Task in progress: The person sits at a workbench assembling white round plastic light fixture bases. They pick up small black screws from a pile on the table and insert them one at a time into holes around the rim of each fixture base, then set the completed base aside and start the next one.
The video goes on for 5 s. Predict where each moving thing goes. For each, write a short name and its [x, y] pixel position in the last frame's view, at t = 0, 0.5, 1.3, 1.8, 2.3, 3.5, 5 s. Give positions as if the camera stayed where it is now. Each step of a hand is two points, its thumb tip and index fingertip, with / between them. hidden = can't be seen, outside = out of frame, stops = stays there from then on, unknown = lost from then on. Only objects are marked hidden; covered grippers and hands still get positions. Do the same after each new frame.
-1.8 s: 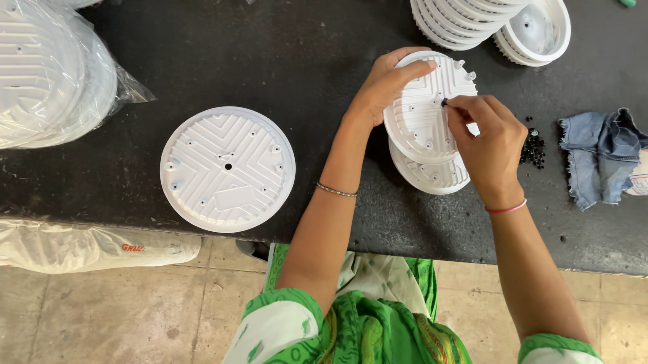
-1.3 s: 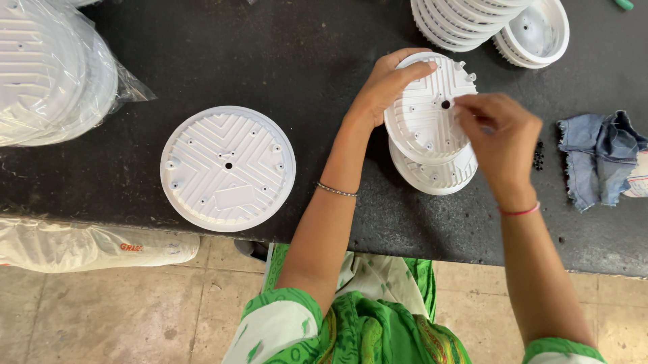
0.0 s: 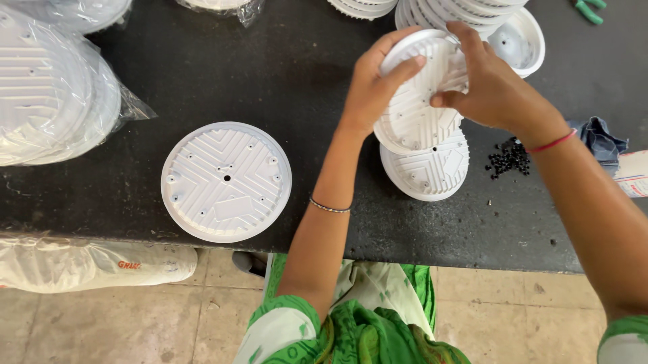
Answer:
white round ribbed fixture base: [425, 92] [445, 103] [623, 33] [588, 24] hidden hidden hidden
white round ribbed fixture base: [426, 168] [426, 168] [426, 168] [426, 168] [426, 168] [435, 184] [439, 189]
left hand: [420, 61]/[421, 33] [420, 65]/[425, 42] [412, 36]/[412, 26] [428, 27]/[430, 20] [421, 54]/[426, 48] [447, 147]/[446, 143] [452, 147]/[436, 147]
right hand: [431, 107]/[452, 22] [523, 96]/[493, 90] [613, 63]/[624, 49] [571, 33]/[571, 20] [568, 120]/[571, 106] [516, 208]/[511, 196] [525, 258]/[527, 253]

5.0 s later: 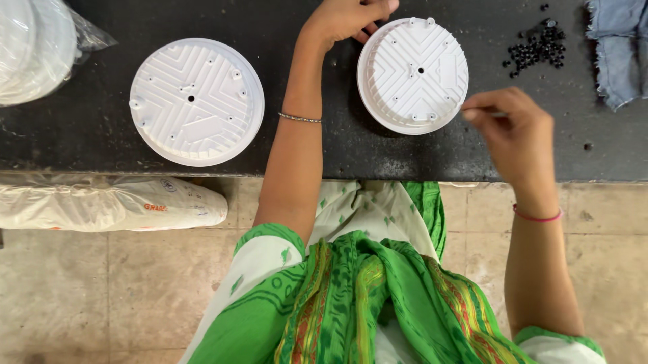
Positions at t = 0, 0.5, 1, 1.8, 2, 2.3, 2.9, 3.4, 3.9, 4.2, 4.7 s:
right hand: [474, 113]/[475, 106] [441, 109]/[432, 105] [448, 113]/[435, 114] [439, 111]/[438, 109] [438, 113]/[438, 111] [438, 115]/[438, 110] [440, 115]/[439, 106] [438, 114]/[436, 109] [439, 123]/[438, 113] [424, 121]/[424, 110] [421, 117]/[417, 112]

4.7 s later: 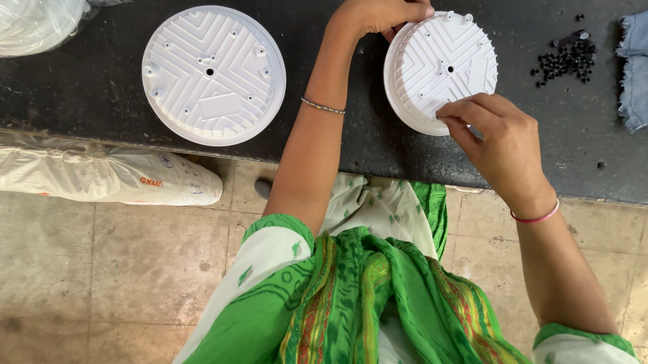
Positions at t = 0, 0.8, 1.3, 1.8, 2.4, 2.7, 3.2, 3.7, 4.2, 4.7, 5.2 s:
white round ribbed fixture base: [442, 72] [442, 75] [442, 74] [444, 67] [443, 58] [444, 57] [444, 57] [439, 63] stops
left hand: [439, 7]/[433, 11] [437, 11]/[432, 14] [436, 10]/[428, 15] [435, 2]/[429, 8] outside outside outside outside/[425, 2] stops
right hand: [449, 121]/[447, 116] [447, 122]/[444, 120] [447, 125]/[447, 118] [491, 10]/[493, 1] outside outside outside [477, 2]/outside outside outside outside

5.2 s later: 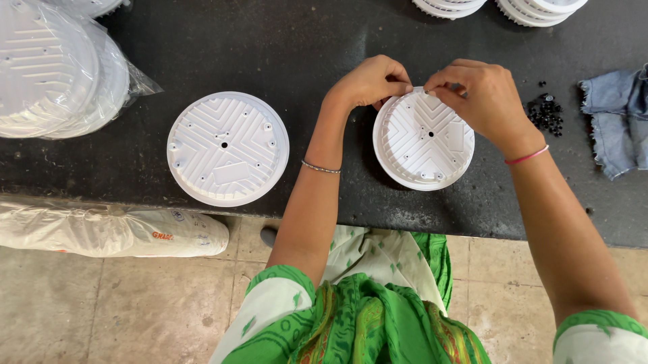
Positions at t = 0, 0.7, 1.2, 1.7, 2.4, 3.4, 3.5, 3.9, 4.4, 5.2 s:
small black plug: hidden hidden hidden hidden hidden hidden hidden hidden [454, 132] [437, 133]
left hand: [410, 89]/[407, 90] [412, 92]/[407, 94] [412, 87]/[420, 83] [424, 89]/[435, 83] [419, 88]/[429, 82] [416, 88]/[426, 83] [415, 88]/[426, 82] [413, 89]/[423, 84] [418, 86]/[428, 81] [414, 82]/[423, 77]
right hand: [435, 92]/[431, 86] [439, 99]/[439, 89] [512, 165]/[515, 158] [548, 143]/[551, 134] [551, 149]/[555, 144] [534, 152]/[539, 144] [535, 155]/[540, 145] [532, 155]/[540, 148] [463, 140]/[461, 124] [446, 134]/[441, 118]

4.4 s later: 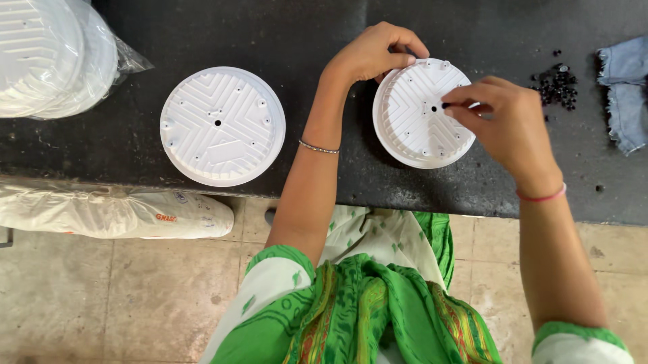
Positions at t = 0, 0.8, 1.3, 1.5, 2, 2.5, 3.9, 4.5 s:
white round ribbed fixture base: [427, 112] [424, 111] [422, 111] [422, 107] [424, 108] [448, 136] outside outside
small black plug: [446, 105] [429, 106] hidden hidden hidden [455, 133] hidden hidden
left hand: [414, 60]/[424, 54] [410, 56]/[419, 50] [409, 57]/[418, 49] [410, 53]/[418, 46] [413, 35]/[414, 31] [429, 33]/[432, 25] outside outside
right hand: [454, 112]/[452, 97] [437, 106]/[433, 91] [431, 112]/[432, 38] [430, 108]/[430, 41] [439, 97]/[461, 24] [505, 167]/[482, 157] outside outside

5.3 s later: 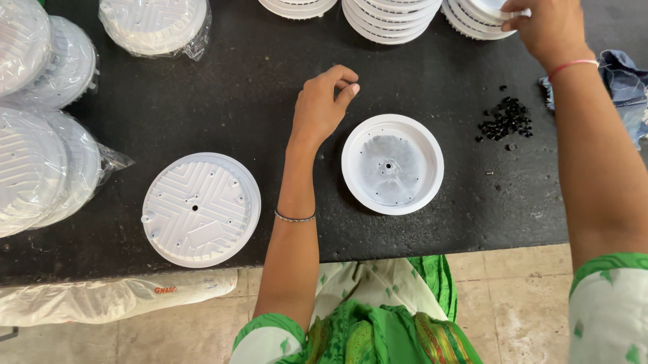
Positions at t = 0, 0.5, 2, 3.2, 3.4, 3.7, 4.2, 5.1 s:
white round ribbed fixture base: [392, 165] [392, 165] [405, 168] [409, 172] stops
thin metal pin: hidden hidden [544, 221] [480, 203] [479, 206] [476, 207] [456, 204] [454, 206]
left hand: [355, 88]/[353, 79] [356, 93]/[352, 83] [399, 116]/[393, 130] [405, 120]/[401, 126] stops

